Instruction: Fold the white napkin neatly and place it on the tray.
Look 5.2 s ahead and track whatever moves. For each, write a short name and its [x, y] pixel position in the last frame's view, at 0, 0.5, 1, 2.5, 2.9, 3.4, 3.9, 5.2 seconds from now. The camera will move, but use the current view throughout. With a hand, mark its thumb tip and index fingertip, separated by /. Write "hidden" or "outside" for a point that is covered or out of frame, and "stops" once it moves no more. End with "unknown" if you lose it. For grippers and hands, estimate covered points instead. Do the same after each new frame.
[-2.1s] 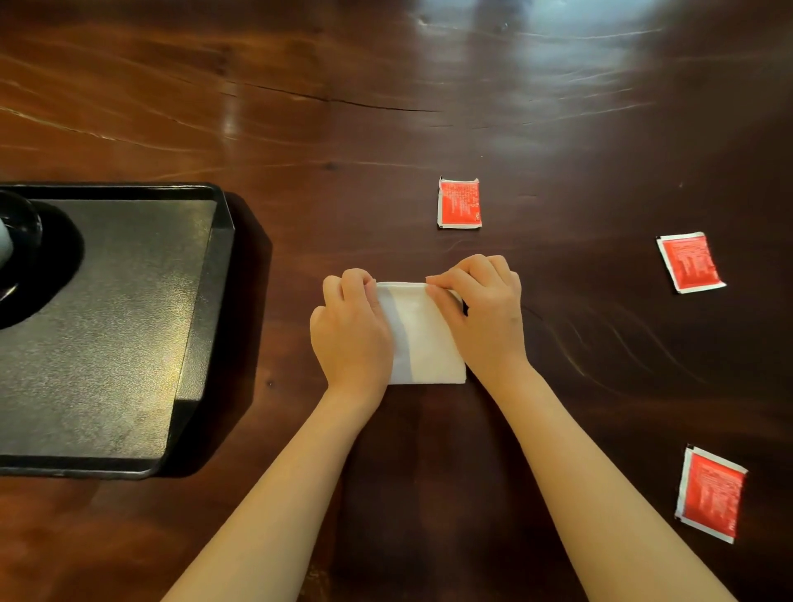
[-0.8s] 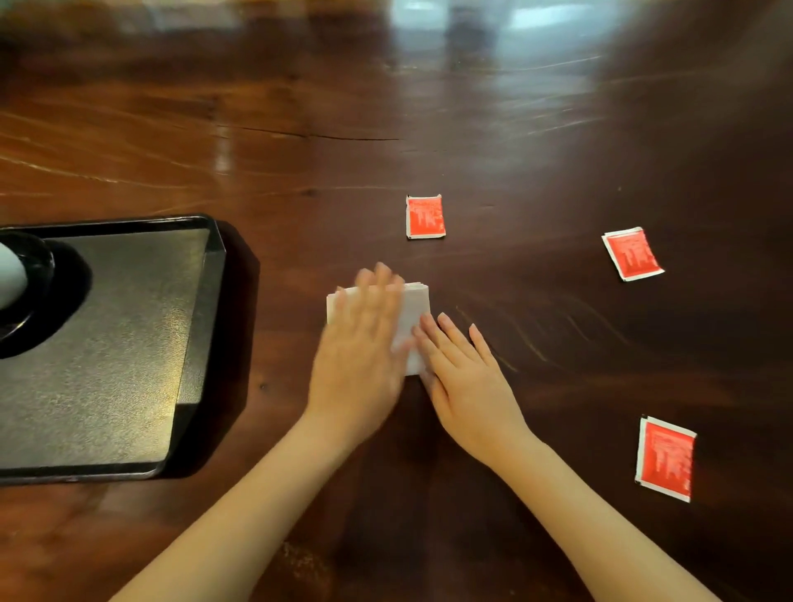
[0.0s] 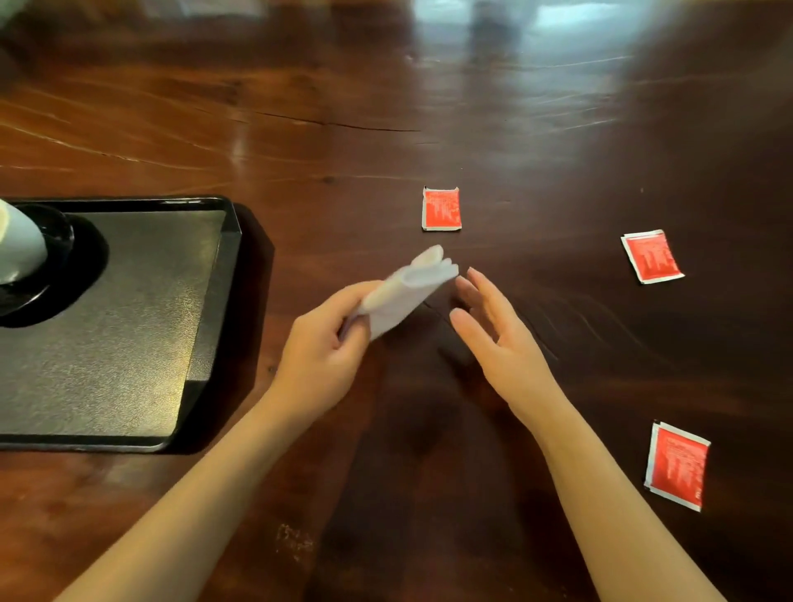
white napkin: [403, 292] [405, 348] [409, 341] [417, 329] [426, 321] [418, 339] [416, 323] [257, 289]
left hand: [370, 314]/[396, 285] [397, 364]/[391, 338] [400, 401]/[370, 332] [390, 327]/[376, 291] [394, 311]/[396, 301] [374, 303]/[388, 297] [341, 304]/[388, 300] [187, 292]/[189, 284]
right hand: [445, 308]/[463, 262] [433, 314]/[434, 340] [448, 313]/[451, 298] [420, 252]/[423, 267] [421, 208]/[445, 238] [417, 257]/[426, 262] [402, 378]/[400, 352] [289, 279]/[286, 278]

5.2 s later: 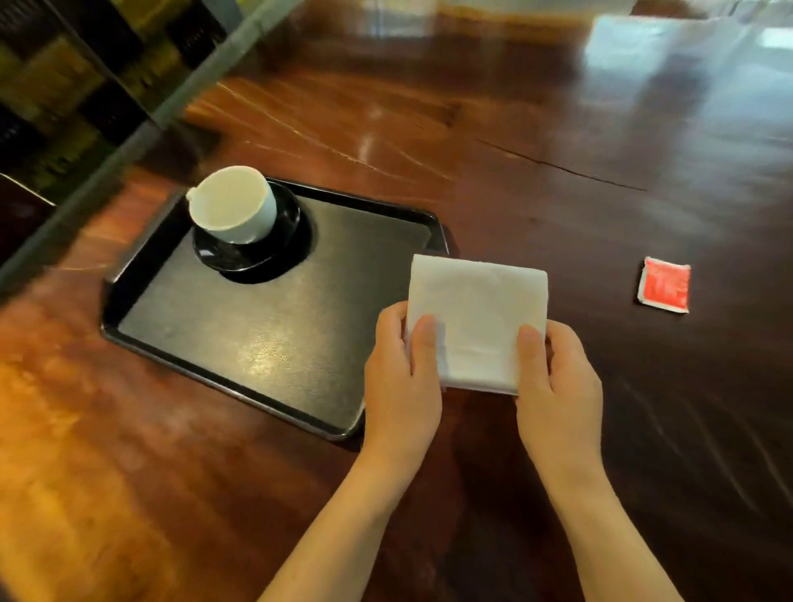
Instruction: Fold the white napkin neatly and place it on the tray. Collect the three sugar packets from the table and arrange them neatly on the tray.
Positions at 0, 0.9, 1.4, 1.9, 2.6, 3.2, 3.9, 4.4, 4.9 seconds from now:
white napkin: [477, 323] [339, 273] [349, 273] [352, 262] stops
left hand: [429, 312]/[435, 306] [293, 293]/[289, 267] [304, 288]/[305, 277] [308, 276]/[309, 268] [292, 282]/[305, 267] [663, 484]/[671, 471] outside outside [766, 437]/[781, 442]
right hand: [525, 327]/[516, 323] [335, 309]/[370, 278] [353, 315]/[370, 294] [357, 303]/[373, 282] [386, 305]/[414, 263] outside outside outside outside

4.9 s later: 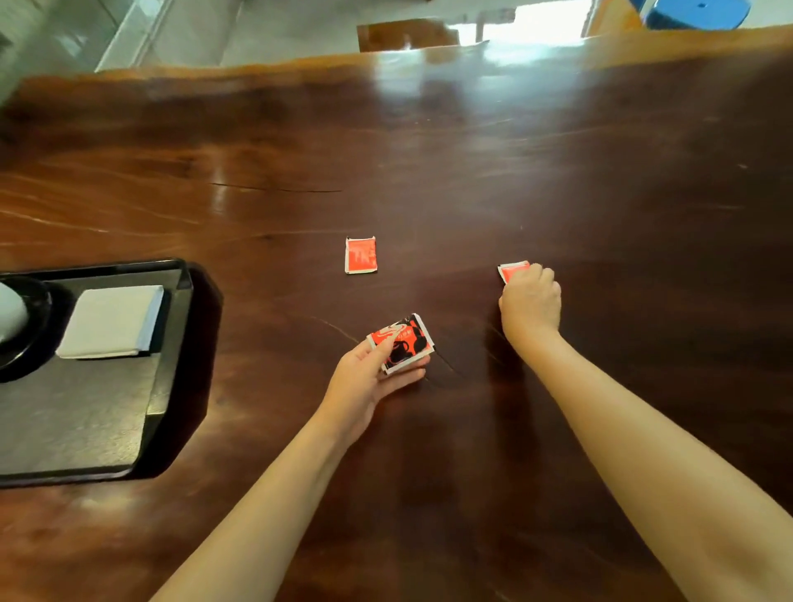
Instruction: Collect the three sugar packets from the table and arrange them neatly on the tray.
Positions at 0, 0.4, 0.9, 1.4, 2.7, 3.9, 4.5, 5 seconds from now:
red sugar packet: [403, 344] [358, 350] [305, 370] [278, 355] [203, 363] hidden hidden hidden
red sugar packet: [515, 273] [414, 316] [327, 348] [296, 348] [227, 349] hidden hidden hidden
red sugar packet: [361, 254] [361, 254] [361, 254] [361, 254] [251, 332] outside [1, 418] [10, 418]
left hand: [391, 337]/[408, 335] [345, 340]/[366, 337] [306, 350]/[321, 338] [284, 350]/[293, 337] [223, 352]/[239, 333] outside outside outside
right hand: [520, 290]/[528, 277] [421, 317]/[411, 310] [340, 348]/[346, 337] [325, 313]/[344, 308] [274, 346]/[267, 343] outside [19, 401]/[19, 393] [8, 391]/[28, 384]

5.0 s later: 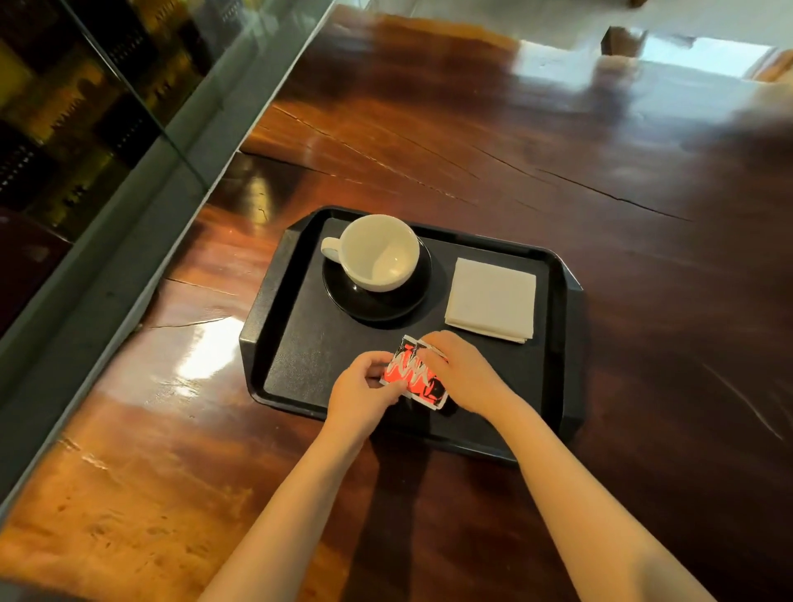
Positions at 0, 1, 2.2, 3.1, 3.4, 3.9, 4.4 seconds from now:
left hand: [405, 381]/[399, 360] [395, 381]/[379, 352] [391, 383]/[390, 344] [389, 381]/[389, 343] [391, 382]/[390, 343] stops
right hand: [418, 346]/[413, 340] [435, 353]/[437, 346] [427, 384]/[440, 363] [420, 383]/[437, 362] [422, 383]/[437, 362] [431, 387]/[442, 368] [427, 390]/[439, 368]

